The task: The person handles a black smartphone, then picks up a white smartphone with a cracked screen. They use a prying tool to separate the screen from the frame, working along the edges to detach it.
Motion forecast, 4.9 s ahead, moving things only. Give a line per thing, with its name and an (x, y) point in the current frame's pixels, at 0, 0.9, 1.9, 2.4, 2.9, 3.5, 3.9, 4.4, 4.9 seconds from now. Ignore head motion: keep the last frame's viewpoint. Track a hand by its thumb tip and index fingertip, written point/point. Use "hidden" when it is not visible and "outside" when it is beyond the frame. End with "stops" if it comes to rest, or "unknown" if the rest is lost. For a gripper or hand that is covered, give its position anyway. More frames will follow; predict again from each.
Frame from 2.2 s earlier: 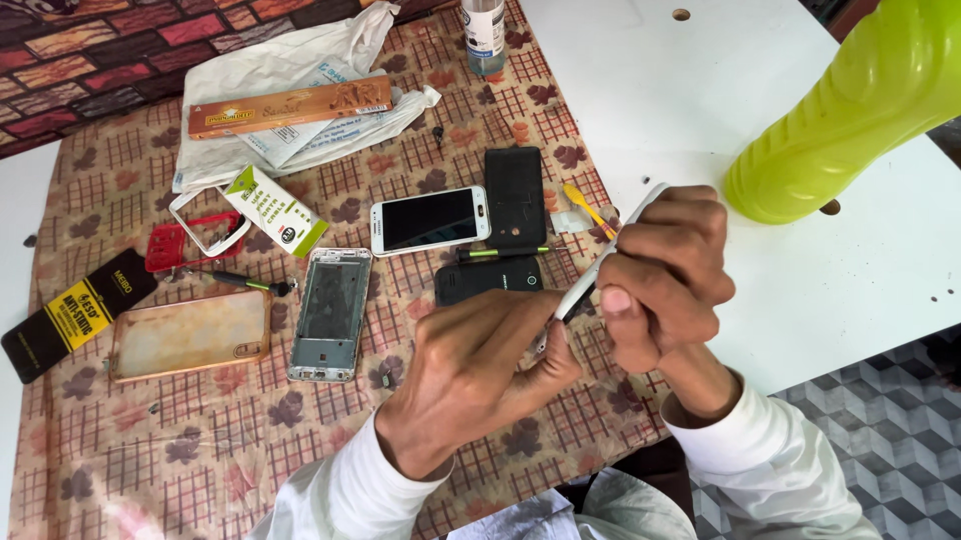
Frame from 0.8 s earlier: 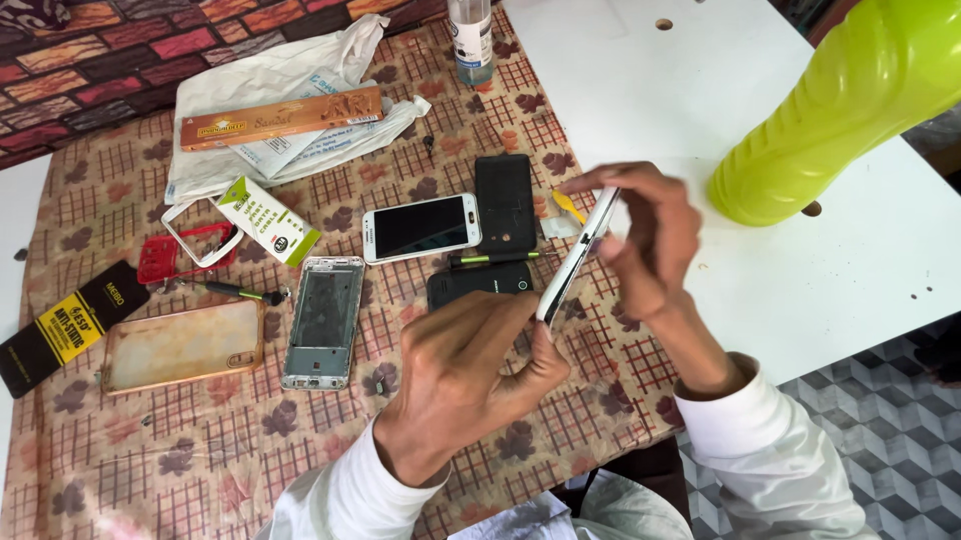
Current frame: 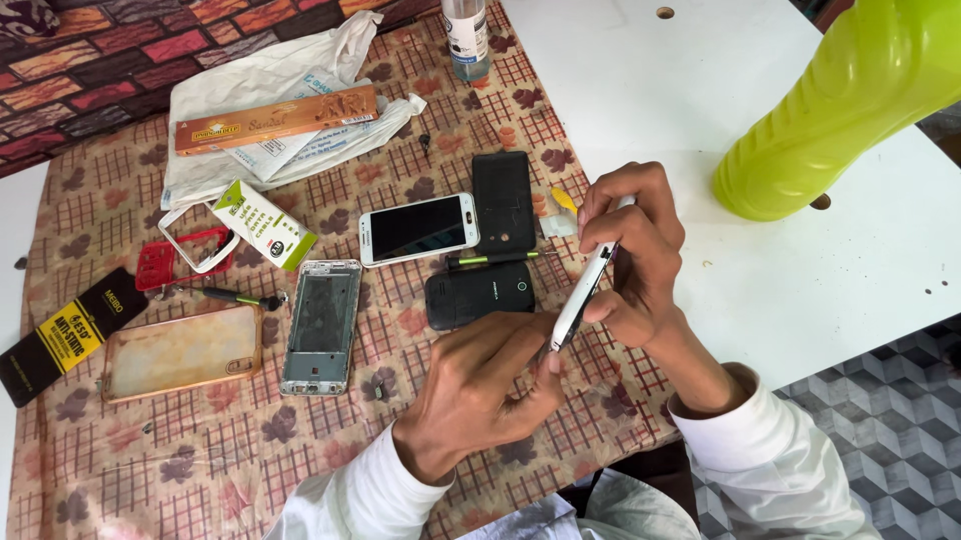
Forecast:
white smartphone with cracked screen: (590, 280) (590, 278) (593, 278) (591, 279) (575, 275) (579, 278) (601, 277) (587, 239) (551, 332)
left hand: (549, 355)/(552, 334) (552, 352)/(550, 329) (557, 355)/(552, 336) (554, 354)/(549, 339) (544, 358)/(545, 338) (546, 359)/(548, 337) (551, 345)/(563, 293) (508, 325)/(503, 301) (565, 501)/(560, 405)
right hand: (599, 316)/(584, 241) (604, 316)/(582, 240) (604, 315)/(581, 244) (599, 315)/(583, 245) (574, 317)/(568, 239) (582, 328)/(571, 242) (647, 264)/(636, 201) (684, 163)/(638, 173) (573, 212)/(547, 238)

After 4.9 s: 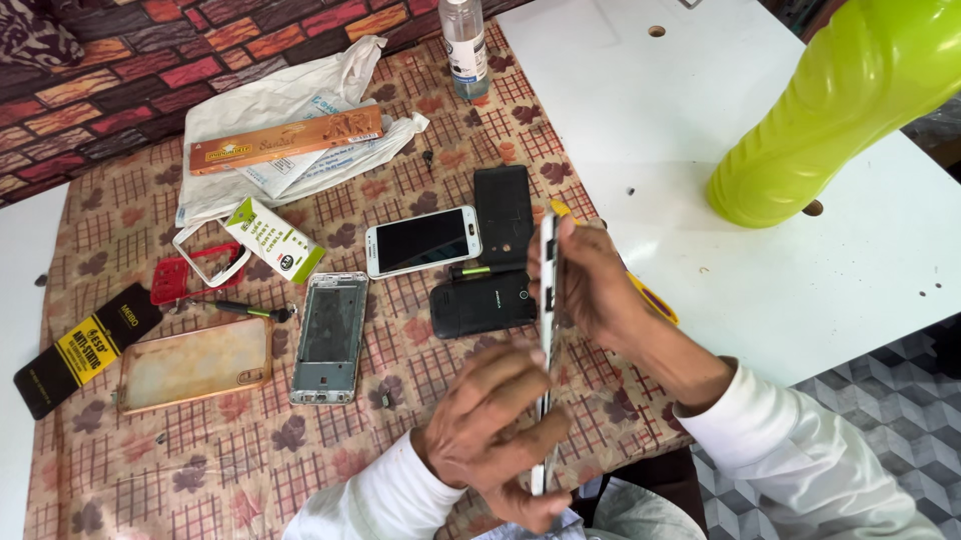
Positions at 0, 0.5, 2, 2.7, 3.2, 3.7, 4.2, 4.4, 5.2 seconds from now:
white smartphone with cracked screen: (548, 337) (508, 375) (528, 382) (526, 383) (544, 312) (540, 317) stops
left hand: (564, 503)/(558, 409) (559, 524)/(538, 481) (579, 537)/(575, 494) (521, 442)/(534, 381) (487, 362)/(501, 325) (491, 367)/(493, 337) (500, 384)/(501, 345) (509, 392)/(510, 350) (500, 387)/(507, 360)
right hand: (568, 222)/(543, 247) (507, 267)/(494, 316) (529, 258)/(509, 311) (530, 271)/(540, 288) (586, 200)/(577, 245) (580, 202)/(570, 246) (575, 209)/(574, 250) (574, 216)/(578, 251) (564, 226)/(572, 255)

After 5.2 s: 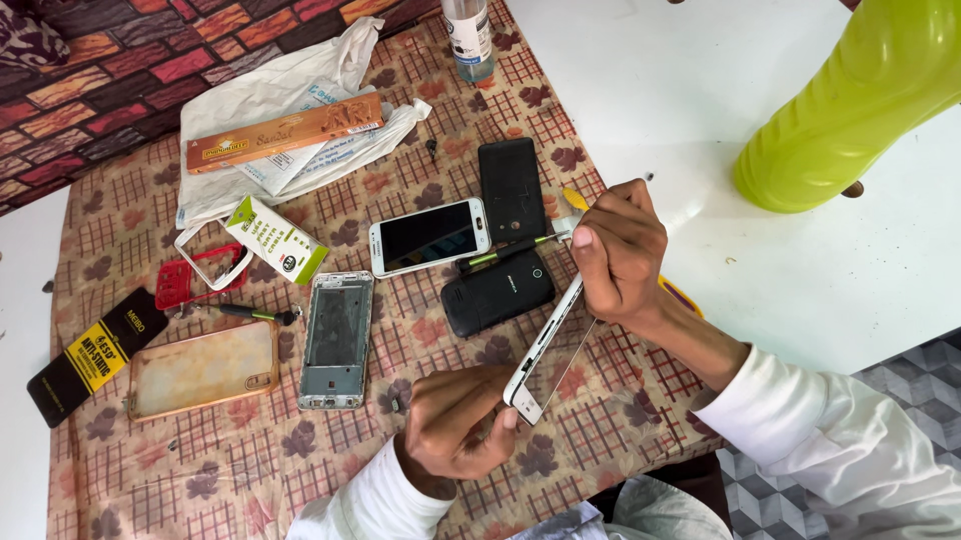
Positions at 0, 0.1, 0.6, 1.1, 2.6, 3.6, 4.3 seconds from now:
white smartphone with cracked screen: (557, 332) (558, 338) (558, 340) (559, 341) (561, 341) (569, 326) (578, 342)
left hand: (514, 403)/(521, 372) (509, 401)/(521, 385) (510, 413)/(512, 387) (506, 405)/(517, 393) (505, 402)/(507, 411) (538, 395)/(542, 378) (582, 434)/(551, 328)
right hand: (580, 228)/(589, 257) (577, 234)/(588, 259) (570, 250)/(580, 267) (563, 251)/(572, 266) (556, 250)/(565, 266) (624, 169)/(591, 217) (606, 215)/(578, 240)

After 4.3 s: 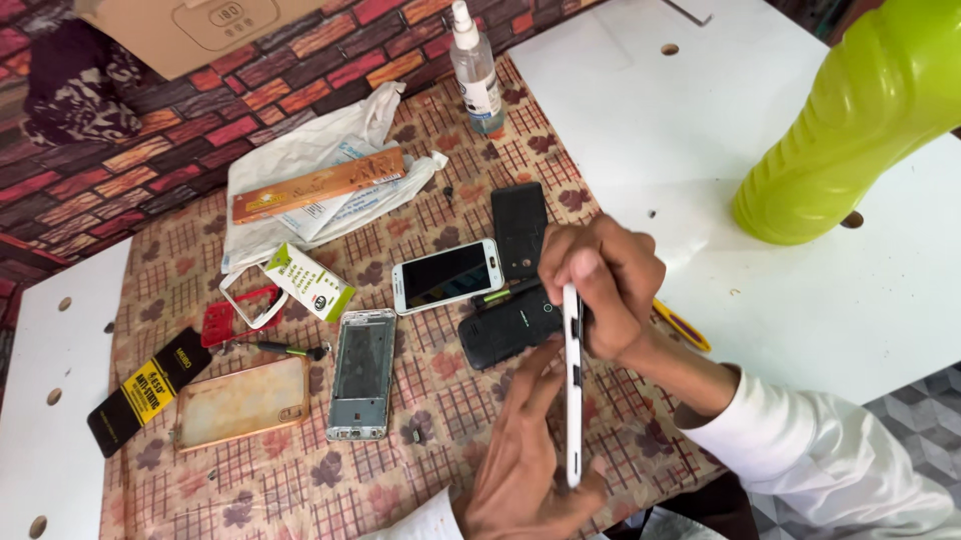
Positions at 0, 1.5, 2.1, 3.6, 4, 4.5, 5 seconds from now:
white smartphone with cracked screen: (575, 372) (555, 400) (553, 424) (561, 454) (559, 405) (550, 390) (542, 387)
left hand: (589, 464)/(552, 360) (570, 421)/(527, 404) (561, 452)/(529, 416) (598, 511)/(576, 476) (628, 520)/(599, 492) (636, 519)/(594, 500) (634, 512)/(587, 507)
right hand: (587, 255)/(569, 277) (559, 315)/(537, 329) (548, 344)/(537, 351) (576, 494)/(520, 446) (589, 455)/(570, 435) (607, 410)/(633, 426) (622, 415)/(652, 435)

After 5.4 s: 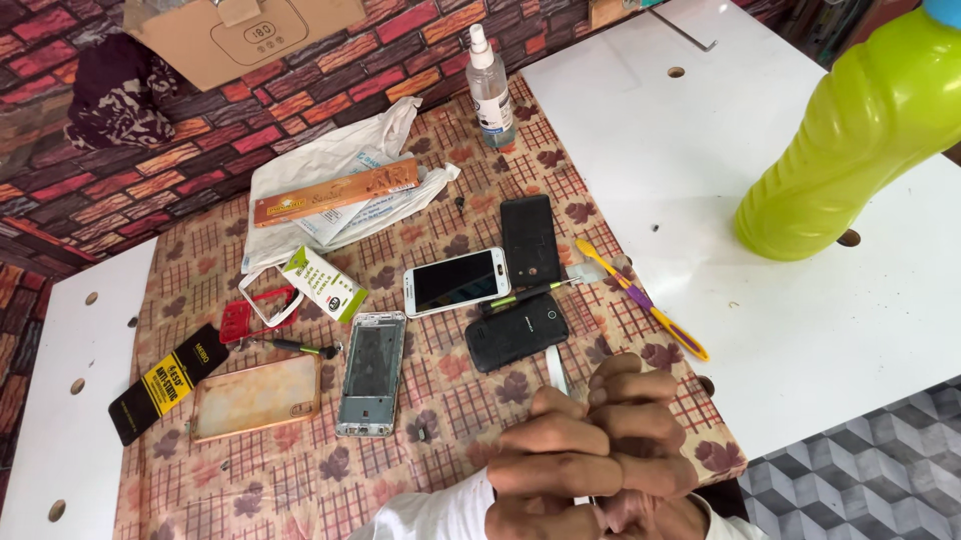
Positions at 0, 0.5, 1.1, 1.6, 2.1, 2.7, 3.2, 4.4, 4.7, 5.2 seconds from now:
white smartphone with cracked screen: (562, 390) (565, 375) (566, 382) (557, 435) (562, 432) (564, 431) (593, 434) (556, 446) stops
left hand: (640, 505)/(590, 505) (637, 505)/(573, 507) (613, 520)/(589, 519) (586, 500)/(563, 509) (588, 481)/(571, 468) (563, 479)/(563, 488) (592, 490)/(588, 472) (504, 367)/(498, 365) (508, 366)/(507, 363) (514, 372)/(502, 368)
right hand: (634, 460)/(648, 461) (566, 482)/(607, 496) (572, 509)/(598, 504) (573, 511)/(580, 497) (600, 509)/(593, 484) (588, 486)/(596, 471) (623, 506)/(638, 484) (560, 505)/(573, 485) (553, 506)/(567, 482) (550, 507)/(564, 483)

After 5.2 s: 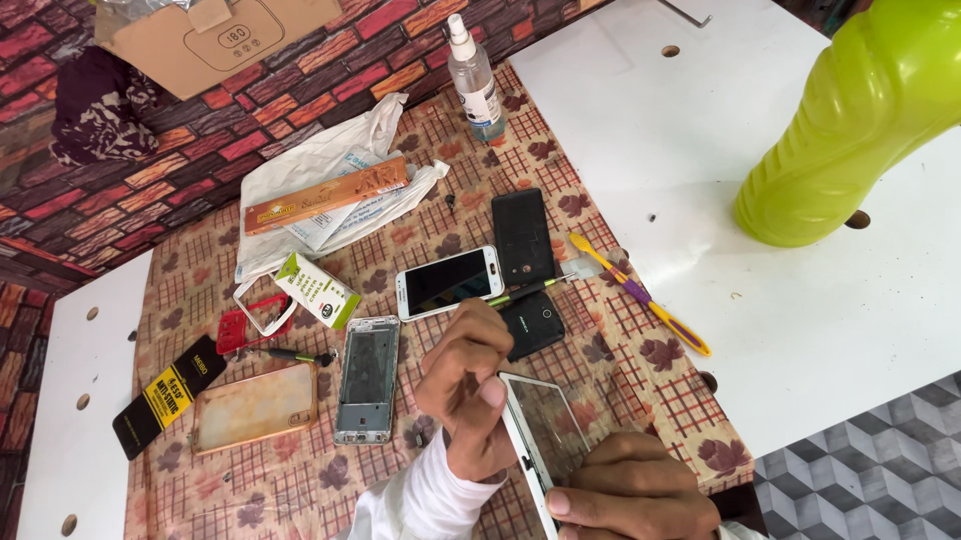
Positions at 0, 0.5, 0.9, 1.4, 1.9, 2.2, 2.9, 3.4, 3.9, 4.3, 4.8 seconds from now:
left hand: (505, 383)/(494, 378) (532, 408)/(523, 394) (518, 437)/(543, 411) (538, 473)/(541, 430) (555, 489)/(558, 446) (545, 481)/(552, 446) (543, 494)/(547, 449) (548, 494)/(537, 440) (547, 493)/(554, 451) (542, 488)/(548, 445) (547, 489)/(541, 442)
right hand: (550, 518)/(562, 495) (551, 519)/(562, 500) (565, 524)/(569, 516) (575, 490)/(567, 462) (611, 504)/(570, 438) (555, 447)/(504, 396) (578, 444)/(526, 386) (579, 440)/(547, 384) (587, 434)/(546, 384) (586, 426)/(548, 384) (580, 427)/(538, 390)

